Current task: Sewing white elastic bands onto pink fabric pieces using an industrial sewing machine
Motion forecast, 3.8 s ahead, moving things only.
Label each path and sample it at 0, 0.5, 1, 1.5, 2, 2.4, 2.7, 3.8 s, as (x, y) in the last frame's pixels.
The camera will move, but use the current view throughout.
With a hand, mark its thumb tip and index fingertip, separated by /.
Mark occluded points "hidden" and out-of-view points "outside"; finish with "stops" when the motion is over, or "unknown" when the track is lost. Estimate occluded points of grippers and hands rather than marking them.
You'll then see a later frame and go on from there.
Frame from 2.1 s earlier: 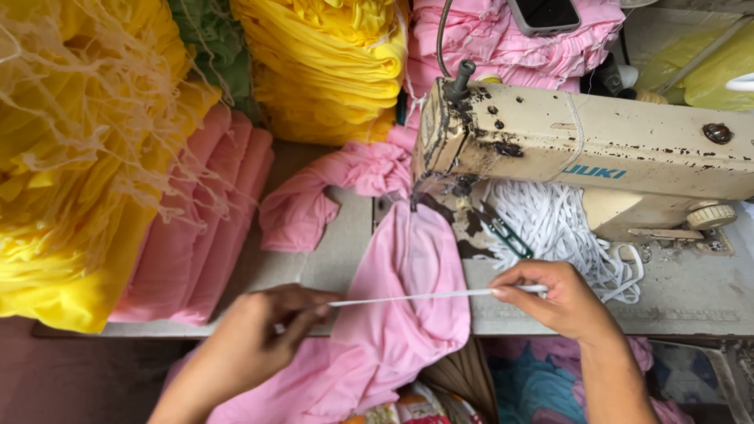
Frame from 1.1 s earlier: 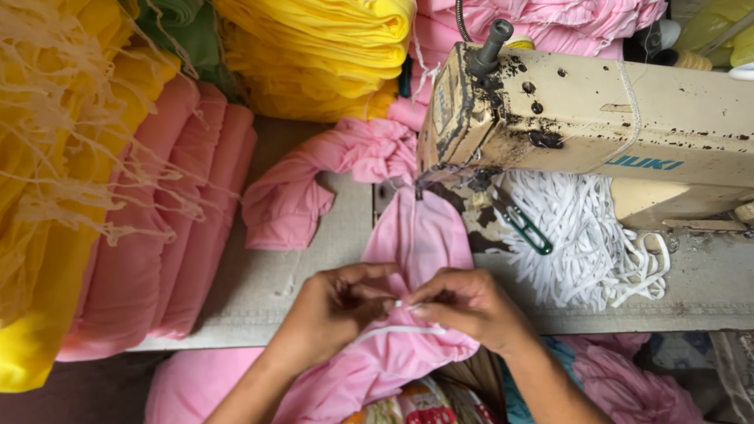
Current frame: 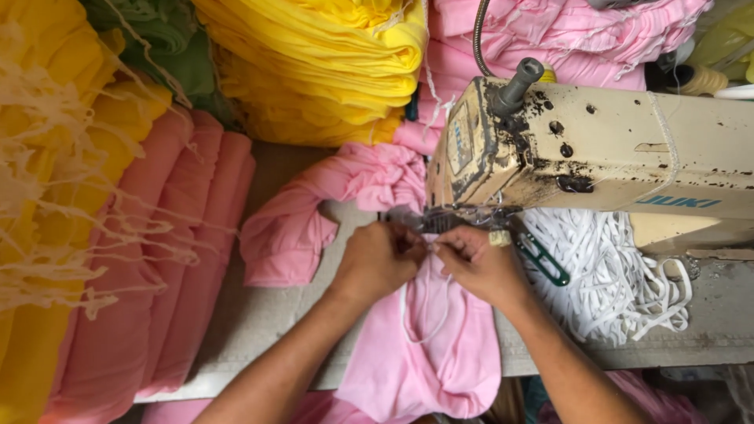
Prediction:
pink fabric piece: (424, 336) (424, 336) (424, 336) (427, 333) (438, 331) (413, 321) (377, 306) (392, 343)
white elastic band: (424, 300) (426, 291) (429, 271) (436, 268) hidden hidden hidden (420, 273)
left hand: (425, 251)/(417, 244) (422, 250)/(422, 235) (408, 245)/(421, 233) (421, 251)/(426, 242) (462, 266)/(442, 219) (438, 252)/(439, 217) (410, 242)/(420, 234) (417, 261)/(418, 245)
right hand: (437, 253)/(433, 245) (441, 252)/(433, 243) (455, 245)/(433, 237) (497, 247)/(482, 233) (679, 264)/(687, 256) (514, 257)/(526, 238) (530, 231)/(526, 221) (517, 254)/(526, 235)

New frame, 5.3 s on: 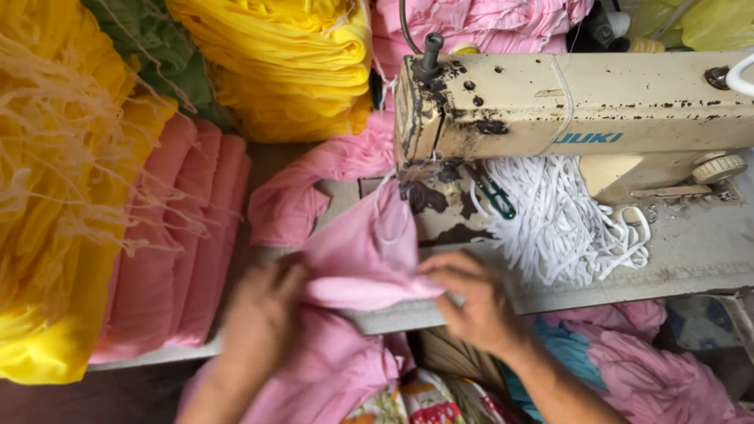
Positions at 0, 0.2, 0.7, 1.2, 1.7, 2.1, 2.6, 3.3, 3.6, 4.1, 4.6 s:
pink fabric piece: (353, 277) (348, 270) (340, 274) (335, 276) (320, 260) (302, 246) (332, 215) (332, 250) (345, 278) (326, 256) (321, 226)
white elastic band: (389, 212) (389, 212) (391, 245) (386, 252) (391, 217) (390, 230) (377, 204) (402, 254) (412, 275) (402, 261) (392, 246)
left hand: (302, 291)/(318, 261) (292, 252)/(302, 244) (420, 368)/(418, 344) (410, 371)/(426, 341) (394, 281)/(416, 256) (384, 228)/(405, 208) (362, 254)/(366, 231) (399, 288)/(397, 293) (414, 363)/(431, 337) (403, 274)/(392, 269) (385, 230)/(397, 218)
right hand: (430, 283)/(424, 275) (382, 334)/(387, 328) (436, 307)/(431, 300) (422, 328)/(404, 312) (419, 324)/(410, 321) (418, 272)/(407, 267) (402, 256)/(386, 227) (423, 319)/(429, 332) (426, 320)/(432, 265) (414, 321)/(409, 321) (414, 257)/(404, 256)

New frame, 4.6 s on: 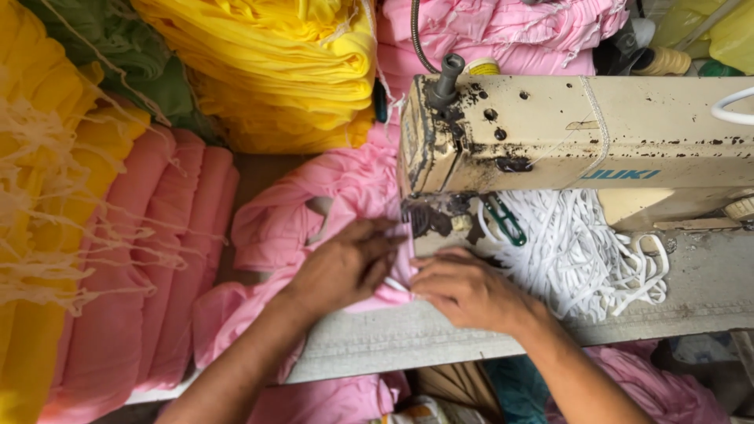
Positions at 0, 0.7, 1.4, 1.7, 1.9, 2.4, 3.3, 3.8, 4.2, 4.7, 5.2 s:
pink fabric piece: (318, 257) (333, 269) (368, 280) (358, 286) (337, 273) (324, 273) (342, 318) (337, 326) (332, 293) (327, 263) (336, 253)
white elastic band: (396, 280) hidden hidden hidden hidden hidden (414, 295) (408, 295) (402, 296) (396, 297) (386, 260)
left hand: (389, 264)/(402, 250) (434, 334)/(421, 307) (350, 338)/(346, 304) (319, 367)/(323, 341) (282, 346)/(282, 328) (401, 232)/(399, 238) outside/(434, 383) (398, 421)/(430, 395) (387, 318)/(403, 294) (397, 267)/(413, 246) (361, 310)/(351, 304)
right hand: (419, 292)/(408, 291) (385, 380)/(377, 369) (427, 335)/(438, 341) (365, 358)/(407, 323) (430, 294)/(426, 291) (373, 327)/(386, 292) (439, 393)/(435, 361) (427, 382)/(417, 341) (422, 390)/(410, 385) (422, 315)/(414, 313) (414, 305)/(406, 272)

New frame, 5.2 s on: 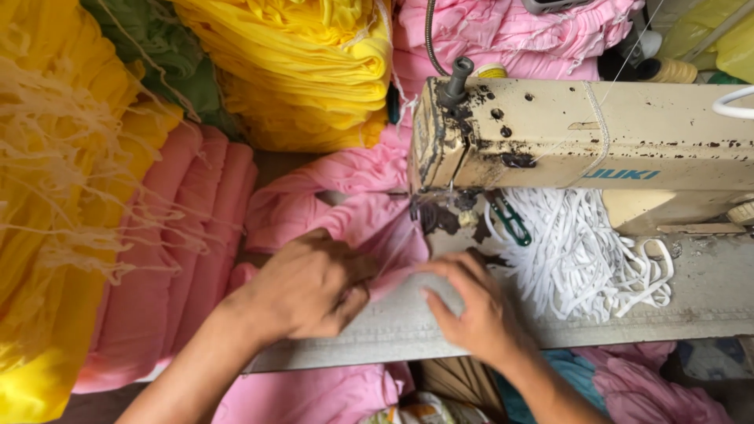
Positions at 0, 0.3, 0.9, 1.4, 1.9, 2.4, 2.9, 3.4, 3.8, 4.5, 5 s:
pink fabric piece: (348, 241) (334, 259) (353, 301) (338, 271) (347, 244) (341, 280) (342, 276) (333, 263) (331, 242) (330, 219) (330, 219)
white elastic band: (395, 250) (409, 262) hidden hidden hidden hidden hidden hidden hidden hidden hidden
left hand: (370, 294)/(360, 290) (414, 338)/(386, 318) (426, 405)/(437, 368) (401, 299)/(425, 272) (363, 274)/(383, 257) (422, 317)/(398, 321) (412, 295)/(426, 260) (397, 284)/(426, 265) (394, 246)/(415, 230) unknown
right hand: (420, 294)/(413, 262) (396, 339)/(395, 332) (443, 369)/(422, 351) (433, 333)/(427, 333) (421, 261)/(407, 258) (424, 390)/(419, 384) (433, 383)/(430, 381) (424, 335)/(421, 334) (410, 289)/(405, 287) (416, 296)/(409, 274) (414, 300)/(409, 284)

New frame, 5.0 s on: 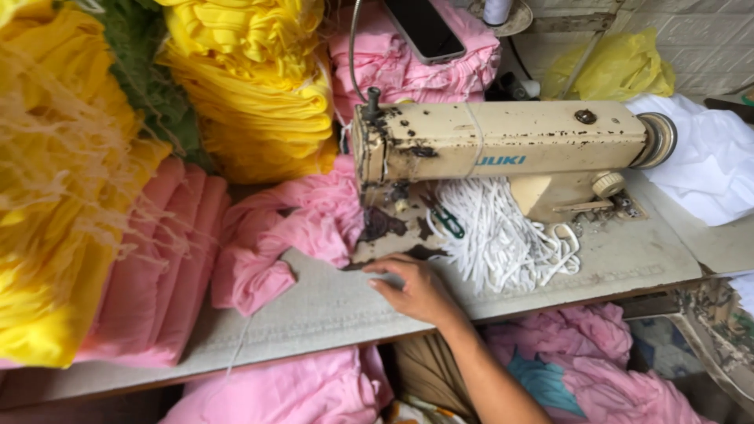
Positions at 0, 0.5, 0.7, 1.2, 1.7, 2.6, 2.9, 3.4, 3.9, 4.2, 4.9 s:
pink fabric piece: hidden outside outside outside outside outside (392, 338) (386, 300) (383, 302) (374, 292) (374, 292)
white elastic band: hidden hidden hidden hidden hidden hidden hidden hidden (436, 228) (401, 250) (279, 323)
right hand: (371, 283)/(365, 270) (406, 368)/(400, 361) (391, 407)/(384, 384) outside/(357, 386) outside/(354, 392) (470, 373)/(478, 392) (411, 257)/(415, 256) (417, 226)/(422, 221) (440, 238)/(440, 232) (404, 285)/(398, 280) (441, 280)/(434, 268)

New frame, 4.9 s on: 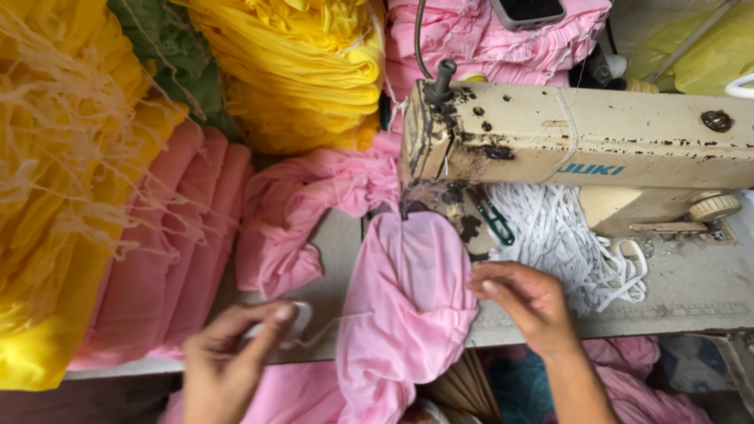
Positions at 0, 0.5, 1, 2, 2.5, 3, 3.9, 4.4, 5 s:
pink fabric piece: (403, 304) (403, 304) (403, 304) (403, 304) (403, 304) (403, 304) (403, 304) (403, 304) (417, 294)
white elastic band: (295, 324) (350, 333) (370, 301) (405, 309) (407, 286) (407, 273) (403, 248) (406, 243) hidden
left hand: (285, 316)/(285, 308) (319, 344)/(324, 337) (274, 311)/(257, 314) (392, 309)/(401, 279) (399, 260)/(403, 251) (402, 235)/(400, 232) (389, 230)/(401, 222) (397, 224)/(400, 225) (435, 249)/(417, 204)
right hand: (483, 292)/(476, 277) (395, 333)/(374, 312) (487, 302)/(484, 291) (397, 315)/(403, 307) (408, 262)/(405, 256) (417, 241)/(415, 236) (429, 231)/(413, 231) (445, 227)/(439, 214) (634, 244)/(631, 232)

